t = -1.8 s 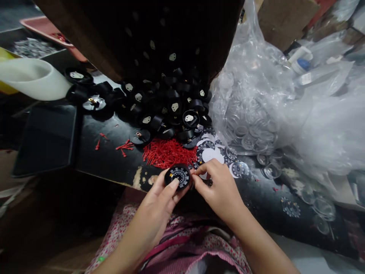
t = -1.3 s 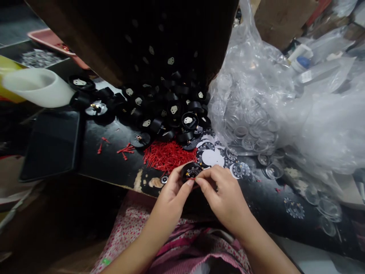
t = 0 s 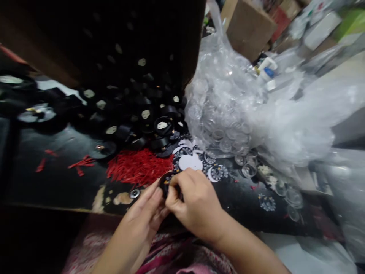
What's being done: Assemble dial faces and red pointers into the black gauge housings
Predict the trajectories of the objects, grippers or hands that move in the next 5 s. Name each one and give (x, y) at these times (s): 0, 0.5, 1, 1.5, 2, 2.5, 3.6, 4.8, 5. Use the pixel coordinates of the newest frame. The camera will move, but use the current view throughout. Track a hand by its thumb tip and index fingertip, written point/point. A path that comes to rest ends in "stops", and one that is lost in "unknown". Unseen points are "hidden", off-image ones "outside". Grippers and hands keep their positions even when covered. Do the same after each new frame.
black gauge housing with dial: (171, 184) (176, 182) (180, 186) (179, 194) (21, 241) hidden hidden hidden hidden
black gauge housing: (103, 150) (103, 150) (103, 150) (103, 150) (103, 150) (98, 156) (157, 188) (171, 188) (173, 188)
round printed dial face: hidden hidden hidden hidden hidden hidden (193, 164) (174, 189) (176, 190)
clear plastic gauge cover: hidden (226, 147) (181, 185) (179, 196) hidden hidden hidden hidden hidden
left hand: (164, 186)/(168, 176) (169, 184)/(172, 171) (172, 180)/(182, 175) (187, 194)/(189, 179) (50, 239)/(40, 214) (112, 166)/(102, 144) (144, 181)/(163, 177) (167, 186)/(172, 173) (167, 189)/(173, 176)
right hand: (176, 184)/(174, 189) (225, 148)/(227, 144) (192, 181)/(182, 172) (184, 171)/(184, 188) (174, 185)/(173, 195) (164, 198)/(160, 192) (195, 164)/(195, 163) (178, 182)/(183, 187) (179, 182)/(186, 187)

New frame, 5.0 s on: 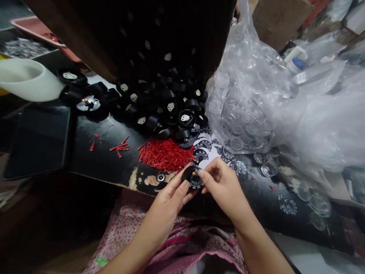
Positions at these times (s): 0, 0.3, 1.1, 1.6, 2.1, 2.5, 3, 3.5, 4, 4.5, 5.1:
black gauge housing: (193, 177) (193, 182) (193, 187) (155, 184) (163, 182) (182, 171) (184, 174) (186, 179) (190, 176) (194, 177) (195, 180)
round printed dial face: (196, 179) (195, 184) (193, 189) (156, 185) (164, 183) (183, 171) (187, 175) (190, 176) (192, 177) (195, 178) hidden
red pointer: hidden hidden hidden hidden (182, 173) (182, 177) (186, 179) (189, 179) (192, 178) (195, 178) hidden
clear plastic gauge cover: hidden hidden hidden hidden hidden hidden hidden hidden hidden (237, 143) (196, 179)
left hand: (188, 178)/(192, 167) (189, 181)/(195, 172) (196, 188)/(196, 175) (159, 183)/(157, 174) (164, 185)/(165, 173) (180, 173)/(179, 160) (186, 179)/(186, 169) (186, 185)/(188, 173) (186, 177)/(190, 167) (186, 178)/(191, 165) (199, 179)/(200, 168)
right hand: (199, 172)/(205, 177) (199, 177)/(205, 181) (198, 186)/(201, 181) (180, 174)/(180, 173) (184, 177)/(185, 179) (188, 178)/(189, 182) (193, 179)/(193, 184) (193, 185)/(199, 198) (196, 177)/(193, 181) (236, 146)/(234, 136) (203, 177)/(192, 167)

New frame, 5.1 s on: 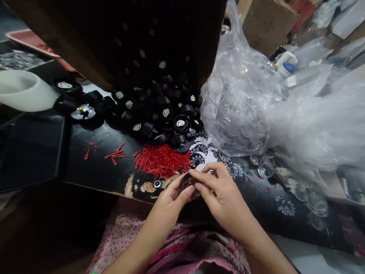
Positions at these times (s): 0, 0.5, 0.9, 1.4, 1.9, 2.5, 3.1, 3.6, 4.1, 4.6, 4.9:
black gauge housing: hidden hidden hidden hidden (110, 121) (171, 194) (175, 182) (169, 184) (188, 183) (183, 195) (156, 189)
round printed dial face: hidden hidden hidden hidden hidden (203, 170) (196, 178) (195, 183) (191, 185) (184, 198) (157, 190)
left hand: (195, 184)/(195, 172) (199, 193)/(200, 178) (98, 198)/(95, 179) (136, 133)/(138, 117) (133, 126)/(124, 111) (173, 188)/(177, 174) (161, 175)/(179, 172) (156, 178)/(171, 171) (182, 187)/(184, 173) (186, 200)/(186, 186) (157, 189)/(159, 179)
right hand: (198, 182)/(187, 172) (197, 169)/(198, 186) (183, 181)/(181, 188) (186, 186)/(185, 195) (186, 188)/(181, 191) (205, 175)/(206, 164) (201, 180)/(197, 182) (200, 180)/(200, 166) (195, 178)/(195, 177) (195, 197)/(187, 185) (185, 172)/(188, 175)

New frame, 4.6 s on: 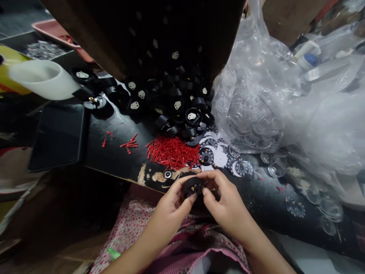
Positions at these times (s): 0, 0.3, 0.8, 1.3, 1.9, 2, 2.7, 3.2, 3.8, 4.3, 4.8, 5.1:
black gauge housing: (193, 186) (168, 179) (172, 171) (187, 168) (186, 174) (185, 177) (191, 172) (196, 170) (199, 173) (198, 171) (205, 183) (108, 199)
round printed dial face: (194, 190) (169, 180) (173, 171) (188, 168) hidden hidden hidden (198, 171) (201, 174) hidden hidden hidden
red pointer: hidden hidden (188, 169) (188, 174) hidden hidden hidden (197, 172) (201, 173) hidden hidden hidden
clear plastic gauge cover: hidden hidden hidden hidden hidden hidden hidden hidden (242, 136) (199, 169) (205, 184) hidden
left hand: (197, 192)/(197, 178) (170, 179)/(171, 169) (172, 171)/(174, 162) (188, 171)/(187, 161) (189, 179)/(187, 172) (188, 181)/(187, 173) (187, 175)/(186, 164) (189, 172)/(192, 162) (193, 171)/(197, 163) (198, 169)/(203, 165) (208, 188)/(210, 171) (115, 204)/(114, 188)
right hand: (206, 189)/(198, 177) (196, 165)/(198, 168) (189, 174)/(191, 174) (192, 175)/(193, 181) (195, 180)/(197, 192) (193, 183)/(195, 195) (197, 174)/(194, 178) (232, 136)/(230, 135) (243, 133)/(239, 128) (203, 177)/(197, 164) (210, 161)/(207, 178) (204, 167)/(200, 176)

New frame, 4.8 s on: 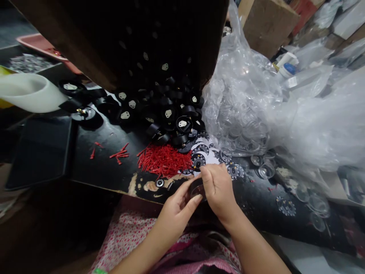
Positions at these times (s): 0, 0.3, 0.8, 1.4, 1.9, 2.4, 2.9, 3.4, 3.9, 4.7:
black gauge housing: (197, 190) (96, 215) hidden hidden hidden hidden hidden hidden hidden hidden
black gauge housing: (152, 131) (152, 131) (145, 131) (186, 178) (180, 182) (181, 176) (195, 182) (198, 186) (171, 182) (165, 177)
round printed dial face: hidden hidden hidden hidden (214, 162) (199, 182) (199, 184) (200, 188) (172, 183) (165, 177)
left hand: (200, 194)/(202, 178) (103, 219)/(102, 202) (150, 126)/(150, 121) (184, 179)/(192, 179) (175, 175)/(185, 173) (174, 173)/(184, 165) (192, 182)/(194, 172) (197, 188)/(198, 177) (173, 182)/(174, 174) (165, 177)/(166, 169)
right hand: (201, 168)/(199, 184) (195, 174)/(192, 184) unknown

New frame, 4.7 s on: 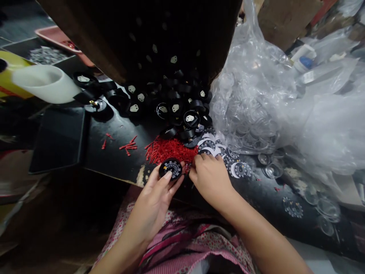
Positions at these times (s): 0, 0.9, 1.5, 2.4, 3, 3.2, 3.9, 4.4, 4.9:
black gauge housing: (171, 170) (179, 172) (189, 174) (196, 175) (207, 180) (211, 182) (212, 188) (162, 197) hidden
round printed dial face: (171, 170) (181, 172) (192, 176) hidden hidden (212, 183) hidden hidden hidden
red pointer: hidden (190, 184) (193, 181) hidden hidden (212, 183) hidden hidden hidden
clear plastic gauge cover: hidden hidden hidden hidden (272, 169) (272, 171) (213, 190) hidden hidden
left hand: (171, 170)/(172, 162) (179, 174)/(180, 161) (192, 181)/(191, 173) (190, 179)/(191, 169) unknown
right hand: (194, 165)/(195, 167) (196, 179)/(195, 186) (199, 180)/(198, 188) (201, 177)/(199, 181) (272, 170)/(273, 158) (271, 169)/(267, 161) (219, 166)/(218, 182) (213, 170)/(207, 177) (202, 183)/(200, 191)

